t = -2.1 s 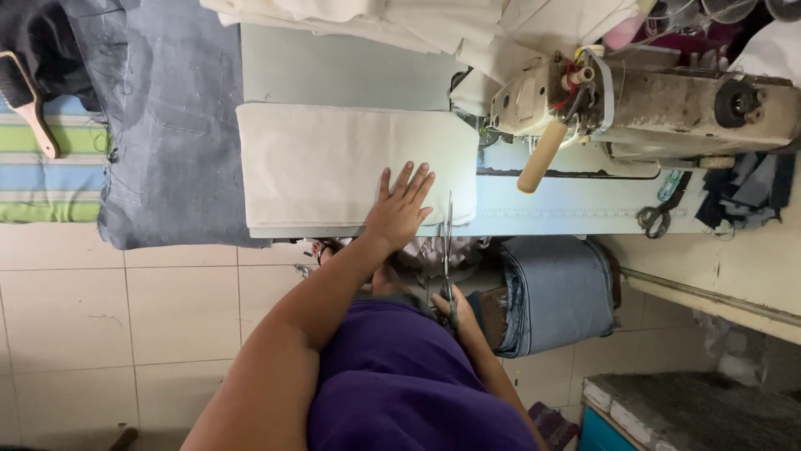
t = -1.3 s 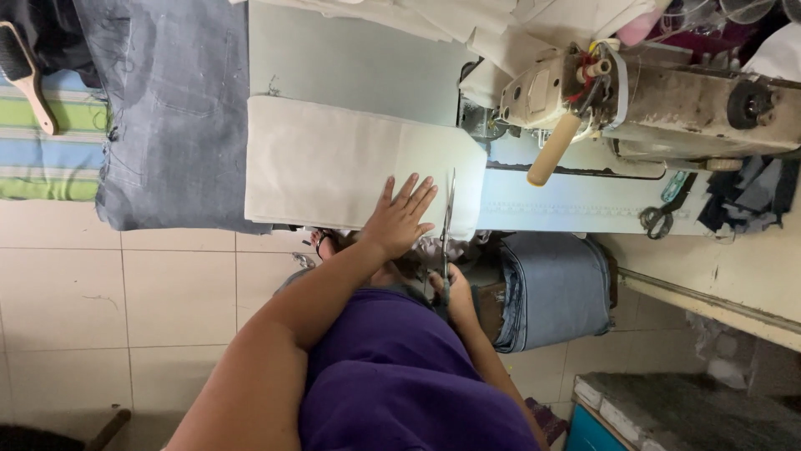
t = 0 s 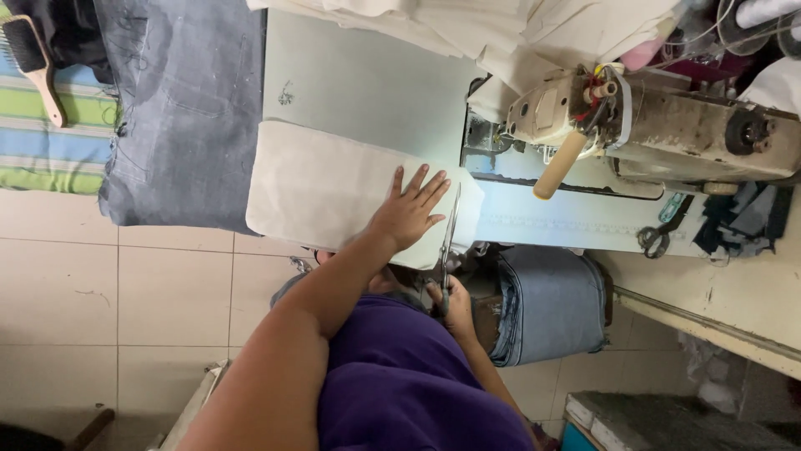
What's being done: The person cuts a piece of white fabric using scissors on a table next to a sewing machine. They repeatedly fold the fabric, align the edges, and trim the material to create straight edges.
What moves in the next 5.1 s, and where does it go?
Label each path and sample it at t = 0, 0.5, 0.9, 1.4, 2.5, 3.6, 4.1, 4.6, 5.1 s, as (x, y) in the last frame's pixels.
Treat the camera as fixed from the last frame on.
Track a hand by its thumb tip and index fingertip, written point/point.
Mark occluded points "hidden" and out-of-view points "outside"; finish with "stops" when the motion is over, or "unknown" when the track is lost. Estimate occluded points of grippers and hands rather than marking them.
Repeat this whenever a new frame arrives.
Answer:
large metal tailor scissors: (447, 257) (448, 257) (448, 249) (523, 237) (574, 191) stops
folded white fabric stack: (357, 190) (354, 193) (353, 197) (354, 140) outside outside stops
white fabric piece: hidden hidden hidden hidden hidden (564, 32) (398, 158) (400, 155) (371, 109)
left hand: (445, 216)/(448, 184) (442, 227)/(446, 194) (438, 235)/(443, 203) (442, 219)/(442, 185) outside (433, 32)/(407, 22) (375, 201)/(380, 195) (391, 175)/(383, 172) (210, 38)/(207, 25)
right hand: (425, 283)/(435, 292) (426, 280)/(436, 291) (427, 276)/(434, 288) (490, 256)/(496, 268) (529, 199)/(549, 190) (530, 200)/(553, 189) (413, 201)/(410, 198) (388, 183)/(391, 189) (442, 99)/(437, 96)

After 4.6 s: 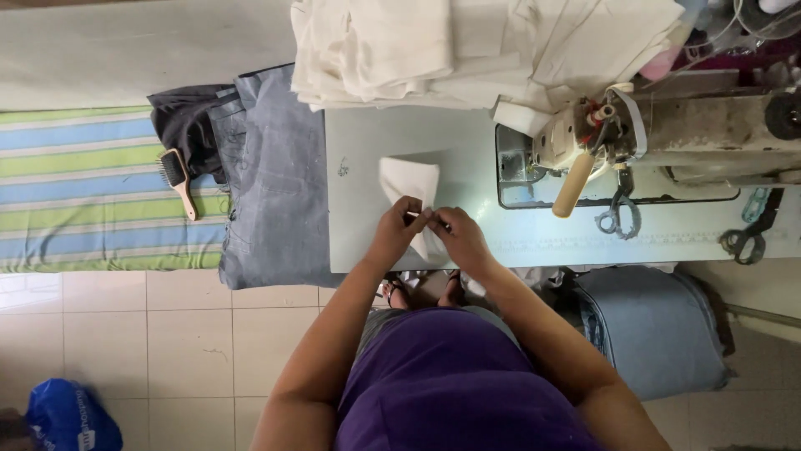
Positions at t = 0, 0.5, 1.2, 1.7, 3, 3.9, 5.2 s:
white fabric piece: (411, 190) (379, 155) (436, 223) (447, 221) (473, 214) stops
white fabric piece: hidden hidden hidden hidden hidden (502, 103) (408, 200)
left hand: (428, 212)/(422, 211) (281, 136)/(278, 128) (346, 240)/(323, 232) (344, 243)/(322, 236) (526, 90)/(538, 80) (470, 90)/(483, 75) (406, 249)/(403, 223)
right hand: (426, 218)/(430, 223) (451, 142)/(448, 140) (531, 248)/(529, 237) (538, 208)/(548, 192) (536, 215)/(549, 198) (538, 218)/(545, 197) (409, 226)/(416, 243)

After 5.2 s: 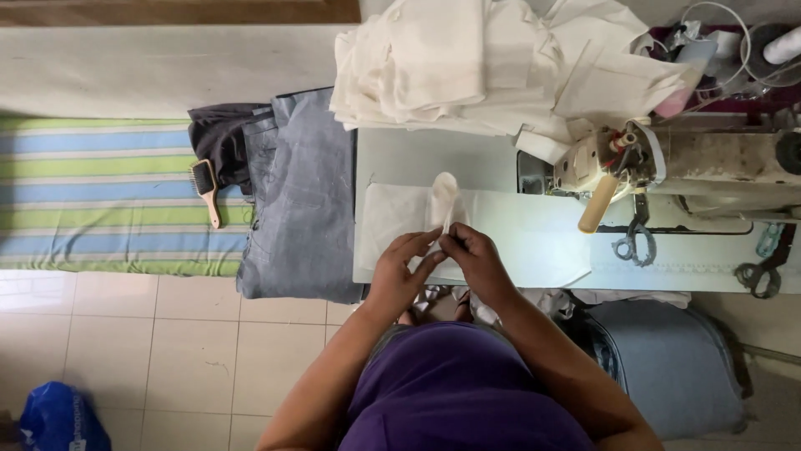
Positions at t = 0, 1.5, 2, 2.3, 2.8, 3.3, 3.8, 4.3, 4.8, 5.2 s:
white fabric piece: (444, 210) (445, 216) (465, 228) (464, 231) (465, 229) (471, 229) (481, 233) (484, 226) (523, 225) (523, 225)
left hand: (441, 256)/(439, 232) (365, 238)/(363, 230) (364, 248)/(368, 231) (368, 254)/(368, 235) (373, 257)/(372, 237) (386, 241)/(391, 218) (417, 234)/(416, 207) (415, 232)/(414, 207) (403, 206)/(399, 184) (560, 108)/(561, 92)
right hand: (442, 236)/(447, 253) (556, 239)/(558, 242) (553, 266)/(570, 247) (554, 277)/(574, 256) (552, 277)/(574, 256) (551, 278)/(571, 258) (572, 255)/(574, 242) (510, 238)/(509, 217) (563, 238)/(572, 223) (578, 240)/(584, 231)

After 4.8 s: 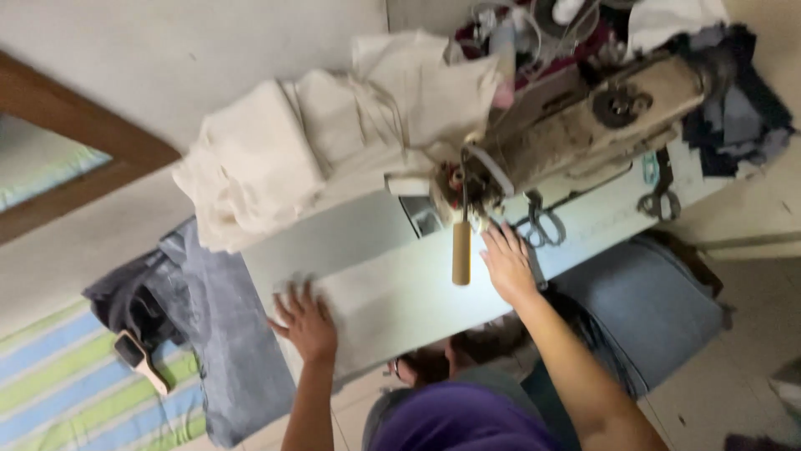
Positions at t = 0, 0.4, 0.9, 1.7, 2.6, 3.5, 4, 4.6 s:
white fabric piece: hidden (444, 111) (422, 95) (309, 293) (405, 283) (407, 287) (397, 305) (397, 306)
left hand: (320, 300)/(305, 281) (418, 137)/(412, 122) (385, 88)/(394, 64) (325, 251)/(316, 247) (306, 344)/(297, 342) (343, 312)/(333, 289) (341, 328)/(328, 303) (340, 331)/(326, 306)
right hand: (481, 253)/(482, 234) (497, 246)/(499, 233) (495, 248)/(497, 235) (349, 255)/(355, 239) (488, 297)/(494, 277) (488, 311)/(489, 284) (482, 273)/(475, 244) (445, 289)/(445, 261)

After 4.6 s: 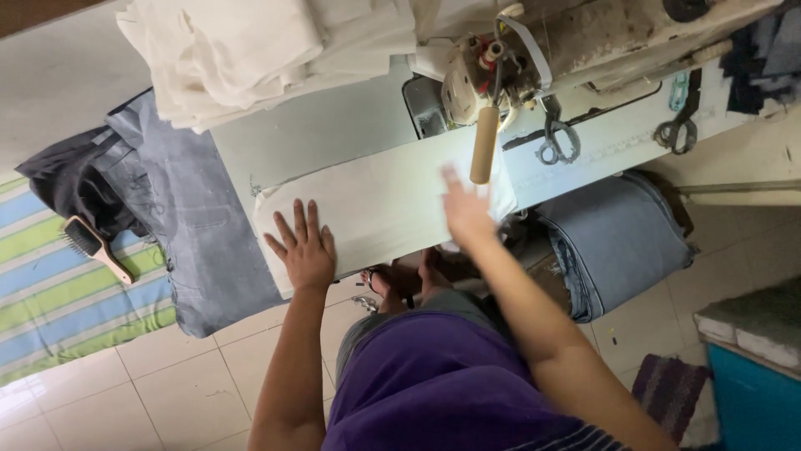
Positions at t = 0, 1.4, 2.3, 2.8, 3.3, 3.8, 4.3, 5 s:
white fabric piece: hidden outside (116, 181) (328, 214) (366, 213) (372, 209) (374, 210) (382, 210)
left hand: (325, 230)/(311, 202) outside (76, 250)/(54, 214) (237, 267)/(249, 256) (283, 271)/(273, 254) (291, 272)/(284, 259) (331, 214)/(319, 185) (298, 212)/(265, 194)
right hand: (443, 197)/(446, 168) (472, 182)/(477, 155) (404, 175)/(390, 164) (486, 188)/(479, 177) (495, 201)/(508, 177) (502, 205)/(505, 183) (500, 181)/(504, 166) (503, 194)/(494, 159)

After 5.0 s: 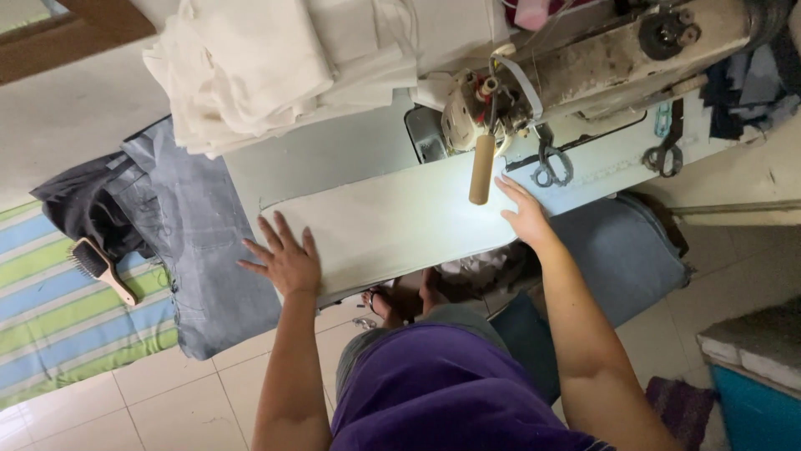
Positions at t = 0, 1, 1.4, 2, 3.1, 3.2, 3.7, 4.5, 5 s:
large metal tailor scissors: (547, 153) (547, 153) (547, 153) (547, 153) (547, 153) (547, 153) (544, 154) (501, 308) (488, 292)
white fabric piece: (390, 228) (395, 222) (392, 227) (390, 226) (396, 228) (390, 226) (394, 230) (364, 232) (365, 229)
left hand: (307, 232)/(275, 214) (285, 231)/(281, 225) (302, 241)/(298, 219) (283, 232)/(288, 213) (313, 226)/(312, 214) (321, 232)/(303, 206) (361, 227)/(352, 201) (401, 232)/(399, 204) (402, 232)/(398, 205)
right hand: (504, 214)/(494, 180) (480, 187)/(488, 160) (478, 190)/(484, 161) (477, 190)/(482, 161) (477, 191)/(483, 163) (476, 190)/(485, 162) (536, 179)/(542, 160) (505, 347)/(504, 341) (483, 326)/(495, 329)

